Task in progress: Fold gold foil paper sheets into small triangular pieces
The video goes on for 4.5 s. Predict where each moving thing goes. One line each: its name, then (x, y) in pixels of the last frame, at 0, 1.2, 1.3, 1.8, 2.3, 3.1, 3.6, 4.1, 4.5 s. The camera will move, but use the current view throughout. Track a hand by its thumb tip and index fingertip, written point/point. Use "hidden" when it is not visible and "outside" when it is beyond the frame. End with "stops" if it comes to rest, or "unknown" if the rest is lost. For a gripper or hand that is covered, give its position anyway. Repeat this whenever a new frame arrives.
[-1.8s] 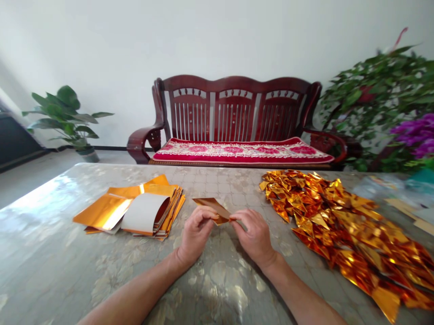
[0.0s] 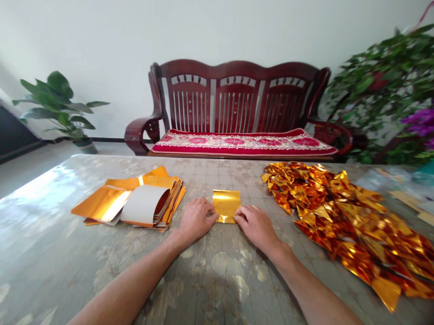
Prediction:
left hand: (216, 214)/(213, 216) (214, 216)/(211, 216) (214, 216)/(212, 215) (220, 231)/(223, 227) (213, 233)/(217, 230) (218, 219)/(218, 218) (216, 220)/(212, 212) (217, 213)/(215, 215) (223, 220)/(228, 207)
right hand: (237, 215)/(237, 219) (235, 215)/(238, 218) (236, 215)/(239, 217) (231, 224)/(227, 223) (252, 220)/(242, 220) (242, 215)/(244, 218) (240, 216)/(243, 217) (239, 210)/(239, 209) (241, 210)/(238, 209)

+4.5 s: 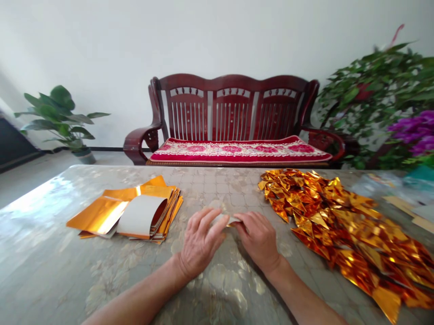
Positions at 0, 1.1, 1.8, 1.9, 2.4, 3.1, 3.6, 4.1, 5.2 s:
gold foil paper sheet: (230, 220) (226, 220) (224, 218) (224, 218) (225, 218) (224, 219) (224, 219) (224, 219) (221, 231)
left hand: (219, 230)/(224, 217) (220, 230)/(222, 232) (219, 230)/(218, 235) (218, 230)/(219, 233) (216, 228)/(213, 232) (216, 227)/(208, 229) (217, 227)/(207, 229) (219, 239)/(224, 235) (209, 227)/(213, 226)
right hand: (238, 219)/(235, 218) (235, 224)/(233, 229) (231, 231)/(229, 233) (232, 231)/(229, 233) (235, 229)/(235, 233) (234, 227)/(236, 230) (235, 228)/(237, 229) (235, 227)/(235, 223) (220, 257)/(214, 260)

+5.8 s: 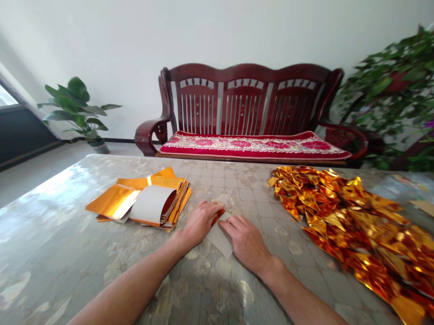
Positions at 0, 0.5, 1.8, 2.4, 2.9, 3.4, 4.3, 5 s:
gold foil paper sheet: (220, 235) (219, 236) (227, 220) (227, 214) stops
left hand: (216, 214)/(226, 208) (215, 213)/(224, 202) (225, 242)/(225, 223) (221, 220)/(221, 223) (220, 217)/(218, 217) (220, 216)/(217, 217) (217, 210)/(216, 216) (213, 213)/(212, 216)
right hand: (227, 231)/(219, 226) (225, 229)/(218, 226) (242, 227)/(231, 221) (246, 222)/(238, 217) (242, 214)/(241, 218) (238, 211)/(237, 216) stops

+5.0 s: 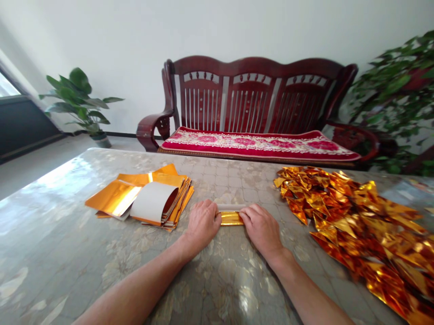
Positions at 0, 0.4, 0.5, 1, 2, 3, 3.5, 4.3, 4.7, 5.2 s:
left hand: (216, 214)/(215, 217) (217, 212)/(215, 216) (217, 212)/(215, 216) (218, 211)/(213, 215) (225, 225)/(228, 222) (228, 233)/(234, 228) (222, 222)/(230, 224) (221, 217)/(225, 220) stops
right hand: (242, 212)/(241, 216) (242, 212)/(241, 215) (242, 213)/(241, 215) (243, 212)/(243, 217) (244, 215)/(240, 214) (246, 228)/(239, 220) (237, 226)/(236, 230) (233, 217)/(232, 220) (235, 216)/(235, 221) (237, 213)/(236, 218)

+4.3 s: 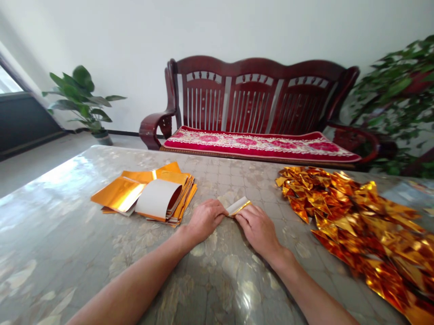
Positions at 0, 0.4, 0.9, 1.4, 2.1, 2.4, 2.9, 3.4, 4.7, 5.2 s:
left hand: (224, 214)/(228, 217) (222, 214)/(228, 217) (222, 214)/(227, 216) (227, 215)/(227, 218) (222, 215)/(227, 219) (223, 216)/(226, 219) (227, 214)/(225, 218) (228, 214)/(225, 216) (228, 226)/(230, 224) (227, 227)/(231, 223)
right hand: (237, 214)/(235, 217) (238, 213)/(238, 218) (240, 211)/(239, 215) (234, 218)/(235, 221) (237, 215)/(238, 220) (237, 215)/(238, 220) (238, 215)/(237, 219) (238, 215)/(236, 216) (247, 216)/(244, 214) (246, 221)/(244, 213)

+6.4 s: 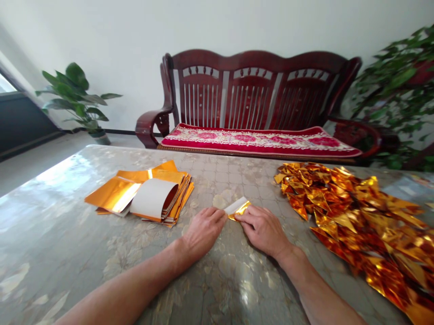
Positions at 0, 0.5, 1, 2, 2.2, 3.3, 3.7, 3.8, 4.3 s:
gold foil paper sheet: (235, 209) (237, 215) (241, 221) (244, 224) (245, 224) (245, 227) (245, 229) stops
left hand: (222, 226)/(227, 220) (228, 229)/(228, 231) (237, 230)/(236, 233) (242, 235)/(244, 230) (241, 234)/(244, 229) (241, 235)/(246, 231) (243, 236)/(245, 229) stops
right hand: (243, 220)/(235, 219) (244, 224)/(237, 227) (246, 210)/(248, 208) (249, 209)/(250, 214) (250, 208)/(251, 214) (249, 212)/(247, 211) (252, 215)/(246, 214) (251, 215)/(245, 215) (249, 217)/(244, 221)

